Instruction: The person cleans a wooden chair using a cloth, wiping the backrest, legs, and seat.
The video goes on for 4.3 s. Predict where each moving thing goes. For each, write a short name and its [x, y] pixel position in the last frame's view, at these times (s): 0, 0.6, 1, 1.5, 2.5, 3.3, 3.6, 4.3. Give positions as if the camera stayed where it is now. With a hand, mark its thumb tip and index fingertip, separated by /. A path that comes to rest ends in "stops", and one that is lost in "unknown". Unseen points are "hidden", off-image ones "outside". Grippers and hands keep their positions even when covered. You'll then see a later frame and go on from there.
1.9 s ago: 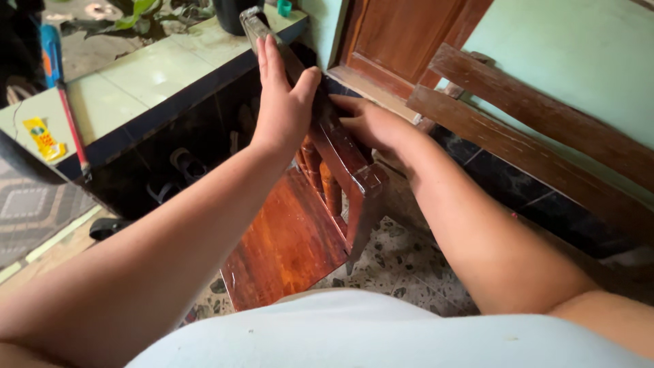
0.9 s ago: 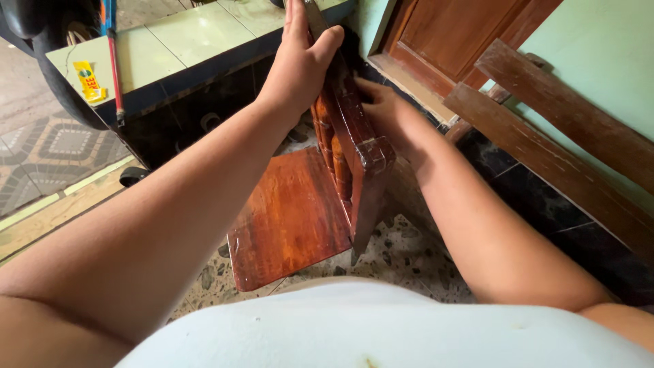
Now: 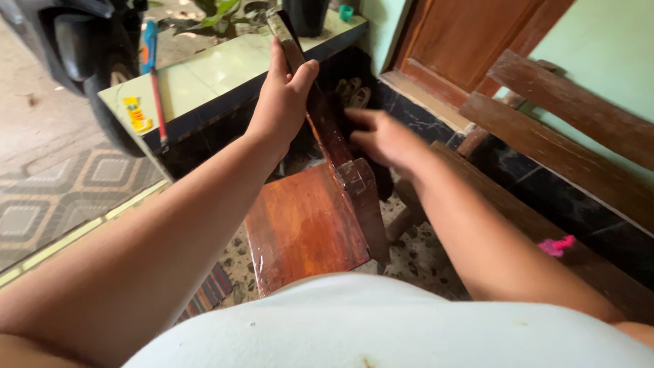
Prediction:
dark wooden chair: [335, 186] [331, 176] [344, 160] [338, 150] [340, 153] [338, 152] [334, 149] [335, 156]
black cloth: [368, 158] [341, 112] [326, 82] [305, 90] [280, 50] [273, 42] [282, 69] [306, 104]
left hand: [315, 65]/[276, 37] [304, 49]/[307, 58] [302, 57]/[297, 68] [271, 58]/[249, 56] [271, 61]/[244, 55] [271, 62]/[246, 58] [263, 61]/[239, 56] [258, 59]/[239, 54]
right hand: [353, 139]/[350, 114] [342, 103]/[324, 70] [336, 93]/[318, 54] [321, 102]/[297, 68] [302, 71]/[277, 29] [273, 33]/[260, 6] [284, 66]/[273, 29] [312, 109]/[294, 74]

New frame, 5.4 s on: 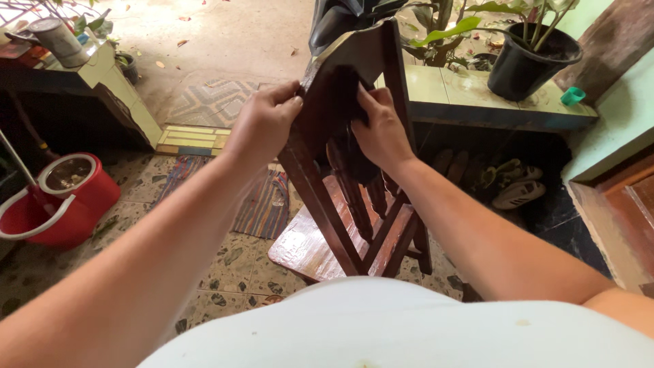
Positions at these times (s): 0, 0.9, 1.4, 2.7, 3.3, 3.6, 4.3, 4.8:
dark wooden chair: [349, 194] [346, 196] [351, 190] [356, 188] [350, 186] [342, 194] [337, 186] [327, 193]
black cloth: [349, 128] [336, 146] [352, 114] [366, 111] [365, 93] [341, 154] [352, 180] [329, 156]
left hand: [300, 98]/[301, 83] [331, 71]/[335, 49] [342, 68]/[351, 46] [315, 89]/[313, 66] [324, 90]/[321, 65] [316, 88]/[316, 64] stops
right hand: [358, 122]/[355, 79] [344, 178]/[332, 140] [359, 127]/[359, 80] [365, 107]/[371, 65] [370, 100]/[374, 57] [344, 173]/[340, 136] [355, 173]/[355, 151] [332, 181]/[321, 127]

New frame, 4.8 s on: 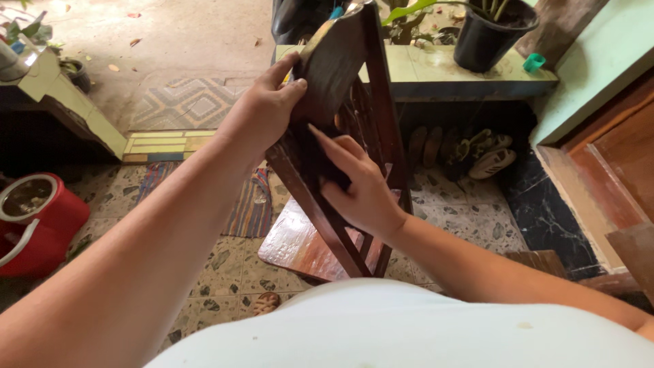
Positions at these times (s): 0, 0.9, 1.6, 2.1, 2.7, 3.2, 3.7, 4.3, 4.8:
dark wooden chair: [322, 194] [313, 196] [315, 207] [318, 195] [323, 188] [320, 192] [321, 195] [319, 186] [324, 185]
black cloth: [322, 158] [315, 221] [310, 245] [305, 227] [286, 234] [287, 201] [286, 220] [277, 200] [269, 205]
left hand: [303, 85]/[295, 56] [316, 92]/[308, 62] [317, 93]/[312, 69] [325, 90]/[312, 59] [325, 98]/[313, 61] [324, 99]/[314, 65] [321, 94]/[310, 60] [324, 96]/[311, 60] [321, 103]/[308, 63]
right hand: [328, 184]/[311, 129] [315, 211]/[324, 188] [319, 221]/[333, 202] [308, 211]/[337, 180] [302, 208]/[343, 188] [324, 207]/[321, 211] [303, 201]/[298, 202] [292, 186]/[284, 178] [294, 192]/[291, 189]

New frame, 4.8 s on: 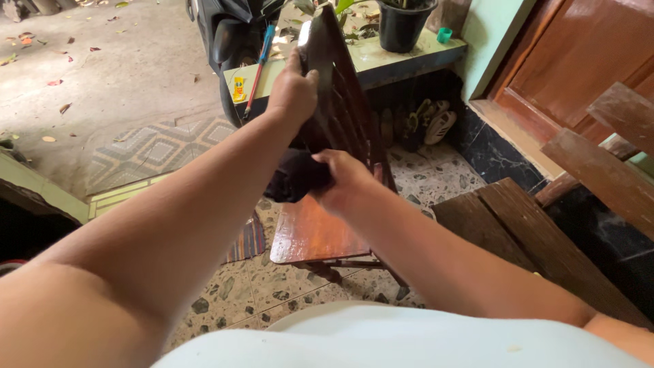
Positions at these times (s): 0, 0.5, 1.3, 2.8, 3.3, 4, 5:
dark wooden chair: [335, 146] [326, 183] [334, 172] [331, 160] [340, 154] [367, 150] [362, 144]
black cloth: [296, 176] [320, 146] [319, 176] [342, 185] [350, 150] [349, 74] [336, 63]
left hand: [314, 74]/[292, 46] [313, 91]/[295, 56] [308, 102]/[306, 87] [316, 104]/[312, 77] [309, 70]/[279, 42] [346, 54]/[324, 65] [335, 61]/[309, 24]
right hand: [316, 155]/[309, 158] [324, 130]/[349, 80] [322, 146]/[312, 122] [336, 156]/[333, 134] [345, 125]/[334, 94] [344, 64]/[332, 23] [347, 69]/[340, 25]

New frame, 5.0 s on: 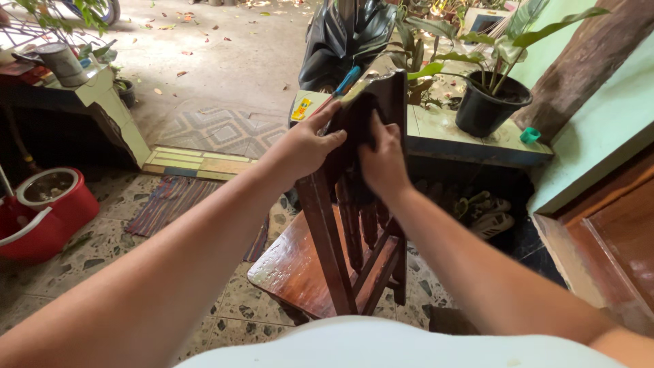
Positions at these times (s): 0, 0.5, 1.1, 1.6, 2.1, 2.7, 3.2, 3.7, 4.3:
black cloth: [358, 138] [358, 147] [353, 142] [351, 143] [359, 153] [357, 143] [357, 152] [357, 157] [352, 148]
right hand: [365, 148]/[375, 109] [368, 145]/[376, 104] [362, 150]/[367, 107] [358, 140]/[361, 99] [364, 155]/[375, 117] [365, 155]/[369, 111] [364, 146]/[371, 109] [360, 157]/[371, 117] [359, 144]/[370, 106]

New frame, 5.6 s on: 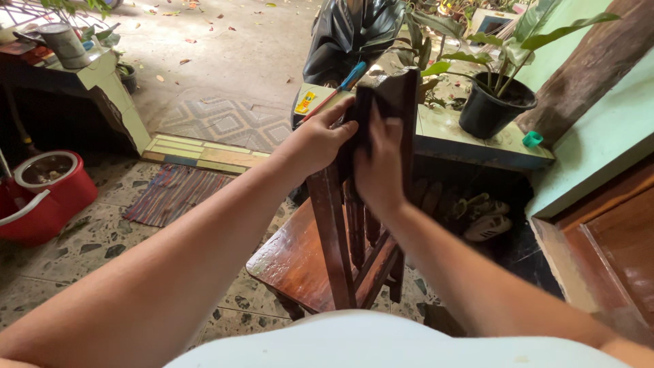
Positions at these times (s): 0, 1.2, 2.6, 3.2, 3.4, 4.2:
dark wooden chair: [335, 220] [331, 220] [315, 222] [312, 205] [312, 200] [303, 220]
black cloth: [360, 133] [356, 171] [351, 256] [311, 243] [304, 236] [280, 213]
left hand: [355, 125]/[350, 97] [355, 126]/[352, 100] [352, 142]/[353, 99] [334, 128]/[337, 91] [328, 127]/[329, 90] [329, 120]/[329, 95]
right hand: [368, 152]/[373, 102] [347, 201]/[354, 159] [342, 230]/[339, 196] [317, 223]/[337, 202] [311, 209]/[329, 188] [295, 181]/[319, 149]

